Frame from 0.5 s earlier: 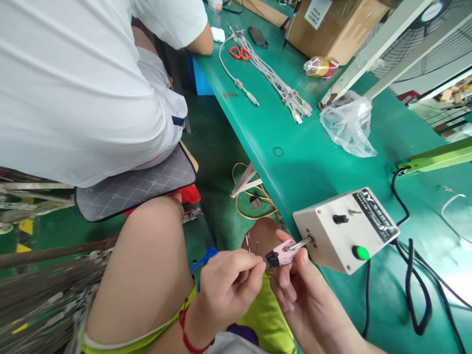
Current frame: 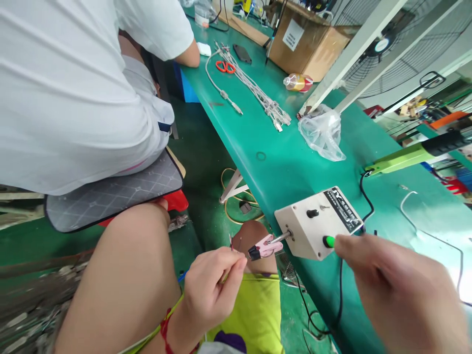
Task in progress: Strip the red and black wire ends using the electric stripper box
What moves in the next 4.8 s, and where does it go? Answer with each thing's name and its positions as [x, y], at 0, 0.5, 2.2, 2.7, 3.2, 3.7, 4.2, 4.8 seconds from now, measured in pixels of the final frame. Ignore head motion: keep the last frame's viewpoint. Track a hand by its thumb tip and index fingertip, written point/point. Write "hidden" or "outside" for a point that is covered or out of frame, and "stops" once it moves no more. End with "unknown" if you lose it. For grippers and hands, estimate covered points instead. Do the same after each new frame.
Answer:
grey cable with colored wire ends: [237, 255] [228, 264] hidden hidden hidden hidden hidden hidden
grey cable with colored wire ends: hidden hidden hidden hidden [231, 262] [226, 268] [223, 265] [182, 294]
left hand: [237, 257]/[244, 266] [225, 266]/[234, 272] [195, 212]/[200, 193] unknown

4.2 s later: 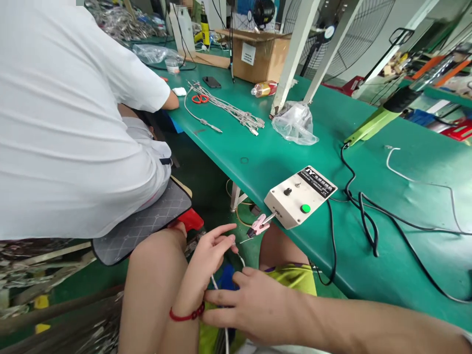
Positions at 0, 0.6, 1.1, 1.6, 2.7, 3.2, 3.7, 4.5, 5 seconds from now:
grey cable with colored wire ends: [235, 253] [207, 278] [219, 268] [242, 283] [246, 256] [244, 254] [238, 247] stops
left hand: [239, 236]/[238, 227] [230, 228]/[231, 226] [222, 238]/[225, 238] [252, 292]/[261, 293] [252, 260]/[253, 255] [247, 255]/[247, 249] [242, 246]/[243, 245] stops
right hand: [226, 324]/[206, 316] [255, 336]/[253, 334] [230, 266]/[225, 270] [249, 269]/[251, 284] [253, 252]/[244, 250] [254, 250]/[246, 249] [262, 217]/[254, 241] [267, 220]/[255, 223] [308, 226]/[299, 251]

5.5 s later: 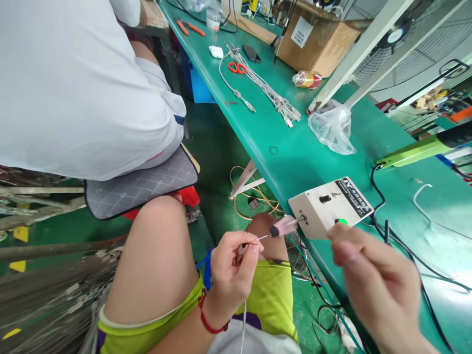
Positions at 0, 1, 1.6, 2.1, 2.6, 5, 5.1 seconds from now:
grey cable with colored wire ends: [249, 245] [271, 259] [269, 260] [265, 256] [257, 247] [250, 251] [252, 255]
left hand: [255, 243]/[257, 242] [268, 277]/[280, 273] [265, 258]/[273, 259] [262, 260]/[267, 253] [258, 250]/[261, 246] [249, 251]/[252, 247] [252, 257]/[256, 252]
right hand: [332, 241]/[335, 276] [274, 251]/[272, 257] [266, 265]/[270, 267] [267, 260]/[270, 264] [282, 234]/[265, 256] [269, 283]/[275, 303] [260, 269]/[263, 286]

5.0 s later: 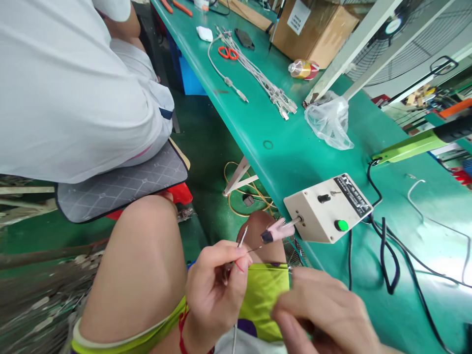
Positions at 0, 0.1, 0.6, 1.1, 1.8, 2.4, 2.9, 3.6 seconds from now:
grey cable with colored wire ends: [240, 261] [243, 265] [255, 269] [265, 266] [259, 257] [264, 259] [256, 254] [245, 245]
left hand: [240, 260]/[243, 256] [243, 267]/[247, 263] [252, 273]/[260, 270] [258, 292]/[270, 287] [252, 275]/[262, 272] [263, 279]/[270, 280] [253, 256]/[261, 256] [245, 249]/[251, 243]
right hand: [262, 300]/[268, 324] [252, 282]/[254, 302] [263, 260]/[261, 268] [264, 258]/[264, 264] [262, 257]/[259, 263] [264, 249]/[262, 256] [256, 262]/[259, 260] [287, 217]/[262, 227]

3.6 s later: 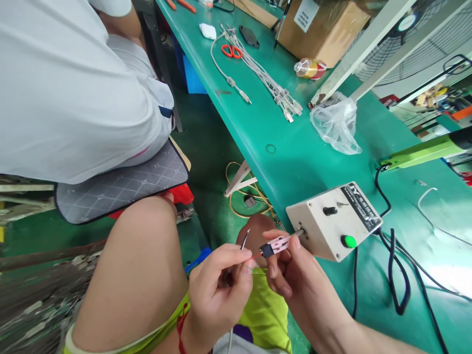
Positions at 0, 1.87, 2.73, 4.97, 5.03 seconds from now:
grey cable with colored wire ends: [243, 259] [241, 265] [252, 279] [241, 255] [240, 256]
left hand: [244, 262]/[250, 258] [243, 262]/[250, 262] [238, 305]/[251, 298] [238, 263]/[246, 267] [237, 263]/[246, 266]
right hand: [289, 231]/[262, 240] [374, 232]/[366, 281] [262, 263]/[258, 281] unknown

